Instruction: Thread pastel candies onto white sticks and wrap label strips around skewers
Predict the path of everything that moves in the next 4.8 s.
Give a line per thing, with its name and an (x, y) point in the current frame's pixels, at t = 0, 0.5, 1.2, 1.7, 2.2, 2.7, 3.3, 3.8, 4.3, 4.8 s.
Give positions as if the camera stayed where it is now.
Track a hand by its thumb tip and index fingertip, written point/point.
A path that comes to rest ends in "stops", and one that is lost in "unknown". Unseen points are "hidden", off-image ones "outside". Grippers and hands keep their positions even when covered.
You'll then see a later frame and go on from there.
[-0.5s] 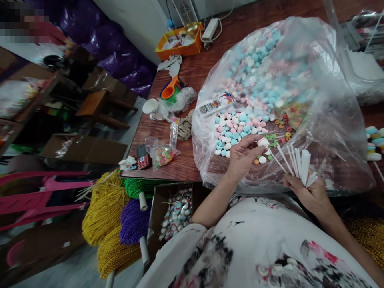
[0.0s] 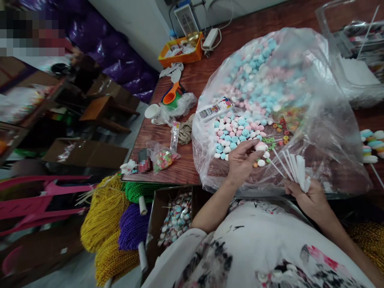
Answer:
bunch of white sticks: (295, 170) (293, 170) (289, 168) (328, 157) (332, 160) (320, 165) (304, 176) (303, 172) (314, 165) (325, 159)
pink marshmallow candy: (261, 146) (264, 146) (269, 151) (306, 154) (309, 156) (302, 161) (287, 171) (285, 168) (295, 162) (305, 156)
small orange-yellow ring candy: hidden hidden hidden hidden hidden (292, 135) (271, 151) (279, 158) (293, 153) (303, 150)
left hand: (263, 153)/(260, 142) (263, 157)/(269, 149) (271, 164)/(278, 156) (277, 143)/(283, 143) (286, 137)/(286, 141) (292, 140)/(293, 135) (272, 157)/(271, 150) (276, 161)/(275, 143) (271, 148)/(273, 143) (266, 148)/(264, 149)
right hand: (287, 182)/(289, 189) (281, 180)/(276, 181) (278, 176)/(276, 181) (305, 162)/(306, 169) (306, 164)/(308, 173) (301, 170)/(302, 179) (294, 185)/(295, 191) (289, 179)/(290, 186) unknown

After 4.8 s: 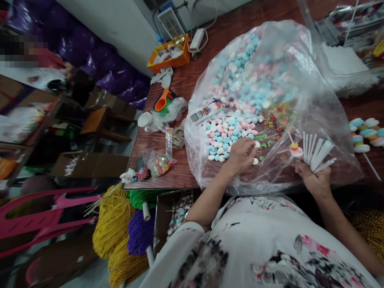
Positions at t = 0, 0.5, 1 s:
bunch of white sticks: (315, 154) (314, 154) (318, 162)
whitish marshmallow candy: hidden (252, 122) (259, 128)
left hand: (256, 147)/(256, 148) (250, 134)/(253, 135) (260, 131)/(261, 131)
right hand: (296, 161)/(297, 165) (297, 162)/(297, 166) (294, 168)/(296, 174)

